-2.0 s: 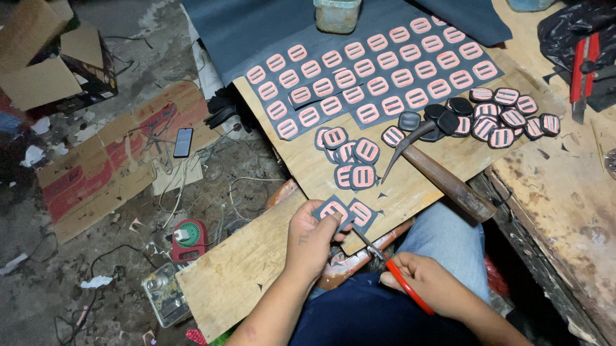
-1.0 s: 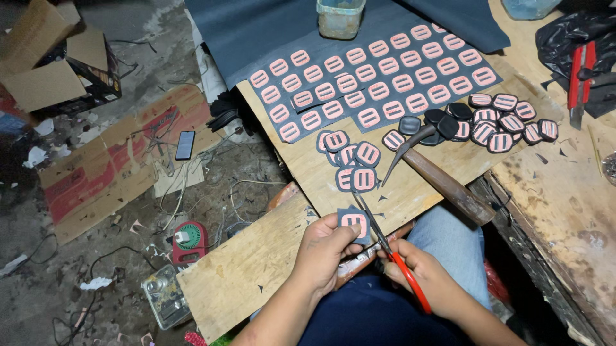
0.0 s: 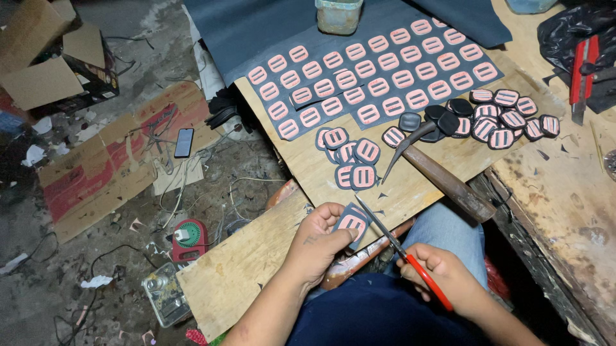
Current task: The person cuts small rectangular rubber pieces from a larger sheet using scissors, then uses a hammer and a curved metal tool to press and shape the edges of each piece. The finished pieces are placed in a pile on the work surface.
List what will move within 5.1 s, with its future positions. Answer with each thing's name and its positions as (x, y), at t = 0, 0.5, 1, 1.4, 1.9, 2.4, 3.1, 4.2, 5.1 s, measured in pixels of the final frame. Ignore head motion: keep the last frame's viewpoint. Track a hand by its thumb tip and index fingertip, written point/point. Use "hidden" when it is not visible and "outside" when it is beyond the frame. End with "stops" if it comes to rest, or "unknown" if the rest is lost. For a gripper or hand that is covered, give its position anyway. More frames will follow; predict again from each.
red-handled scissors: (401, 252) (388, 250) (390, 252) (393, 253) (398, 253) (388, 248) (396, 254) (389, 251) (400, 253)
left hand: (353, 230)/(355, 217) (360, 230)/(364, 222) (359, 236)/(368, 227) (353, 236)/(365, 232) (351, 233)/(355, 223) (357, 233)/(366, 222) (351, 240)/(362, 235) (356, 226)/(365, 220) (358, 232)/(366, 223)
right hand: (402, 271)/(400, 269) (388, 269)/(381, 257) (389, 270)/(384, 264) (395, 271)/(391, 271) (400, 271)/(395, 268) (387, 265)/(378, 257) (398, 276)/(396, 271) (388, 266)/(382, 263) (401, 270)/(399, 271)

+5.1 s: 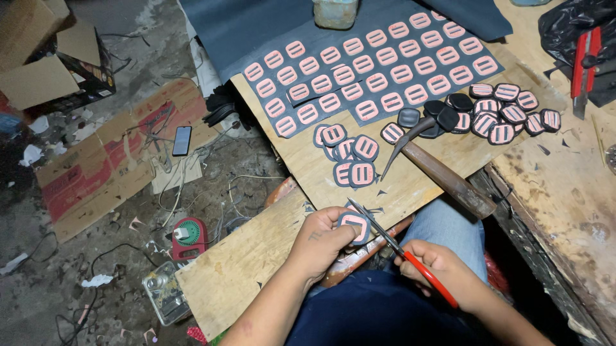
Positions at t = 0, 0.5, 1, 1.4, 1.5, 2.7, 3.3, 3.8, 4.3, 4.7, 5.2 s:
red-handled scissors: (399, 250) (410, 235) (402, 239) (402, 239) (412, 230) (389, 247) (399, 250) (387, 250) (390, 252) (394, 253) (389, 249)
pink buckle piece with dark backing: (353, 227) (362, 157) stops
pink buckle piece with dark backing: (354, 211) (354, 211) (348, 220) (346, 231) (363, 246) (353, 230) (348, 234) (356, 237) (353, 236) (351, 233) (359, 238)
left hand: (357, 229)/(365, 221) (351, 185)/(334, 165) (357, 232)/(345, 204) (362, 240)/(349, 213) (377, 257)/(371, 237) (356, 224)/(366, 221) (356, 235)/(353, 225) (363, 237)/(363, 224) (360, 236)/(366, 231) (358, 235)/(362, 227) (367, 239)/(369, 228)
right hand: (401, 267)/(399, 267) (410, 249)/(402, 253) (398, 253)/(393, 254) (392, 261)/(394, 249) (396, 259)/(397, 237) (394, 265)/(383, 260) (398, 270)/(398, 268) (387, 271)/(380, 258) (392, 272)/(386, 266) (396, 275)/(395, 272) (387, 272)/(381, 258)

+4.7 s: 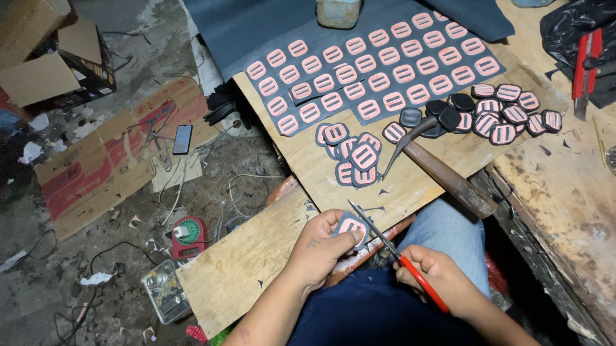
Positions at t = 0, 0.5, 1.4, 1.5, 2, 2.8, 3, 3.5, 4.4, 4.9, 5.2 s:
red-handled scissors: (395, 253) (389, 249) (393, 253) (392, 253) (395, 255) (390, 251) (393, 252) (390, 252) (505, 199) (574, 189) (565, 192)
pink buckle piece with dark backing: (352, 231) (360, 236) (352, 232) (354, 232) (350, 230) (357, 234) (354, 231) (354, 233) (334, 225) (318, 202) (342, 183)
left hand: (359, 234)/(363, 226) (368, 237)/(370, 227) (357, 234)/(367, 230) (359, 235)/(368, 231) (355, 231)/(361, 225) (362, 237)/(367, 227) (358, 234)/(368, 226) (356, 236)/(366, 230) (336, 228)/(338, 214) (322, 197)/(322, 194) (347, 177)/(345, 176)
right hand: (396, 274)/(395, 271) (388, 271)/(382, 257) (392, 276)/(388, 269) (391, 276)/(385, 266) (392, 275)/(390, 271) (387, 270)/(381, 262) (390, 270)/(386, 265) (385, 271)/(381, 263) (487, 219)/(522, 212) (549, 194)/(591, 211) (518, 187)/(549, 181)

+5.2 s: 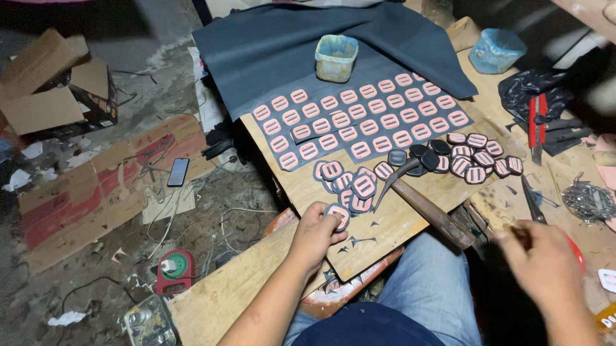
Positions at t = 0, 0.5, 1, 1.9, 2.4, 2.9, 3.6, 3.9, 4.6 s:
wooden-handled hammer: (422, 206) (430, 191) (399, 215) (328, 171) (283, 164) (292, 168) (291, 167) (283, 165) (286, 170)
pink buckle piece with dark backing: (337, 216) (319, 208) (289, 215) (297, 205) stops
left hand: (342, 210)/(340, 209) (326, 199)/(323, 197) (288, 204)/(290, 200) (301, 189)/(300, 184) (301, 189)/(292, 185) (298, 188)/(295, 187) (302, 192)/(297, 190) (299, 190)/(295, 188) (299, 191)/(292, 189)
right hand: (493, 223)/(519, 218) (460, 223)/(468, 193) (419, 232)/(436, 208) (312, 198)/(324, 187) (293, 194)/(303, 174) (294, 197)/(300, 179) (293, 197)/(298, 179) (291, 196)/(292, 178) (298, 196)/(301, 180)

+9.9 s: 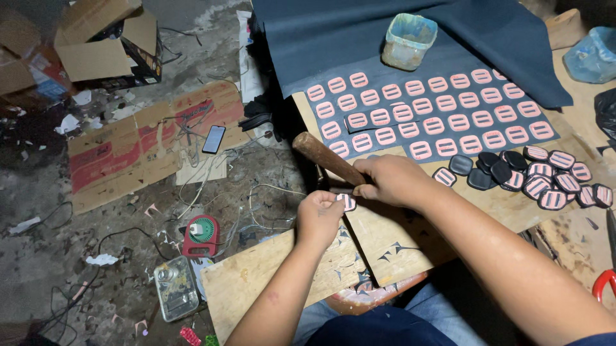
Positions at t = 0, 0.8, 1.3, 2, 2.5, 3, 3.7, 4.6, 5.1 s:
wooden-handled hammer: (334, 163) (339, 169) (344, 167) (343, 165) (351, 167) (351, 168) (350, 166) (341, 167) (343, 166)
right hand: (346, 195)/(346, 176) (360, 197)/(357, 181) (357, 198)/(357, 181) (349, 198)/(354, 178) (355, 199)/(356, 179) stops

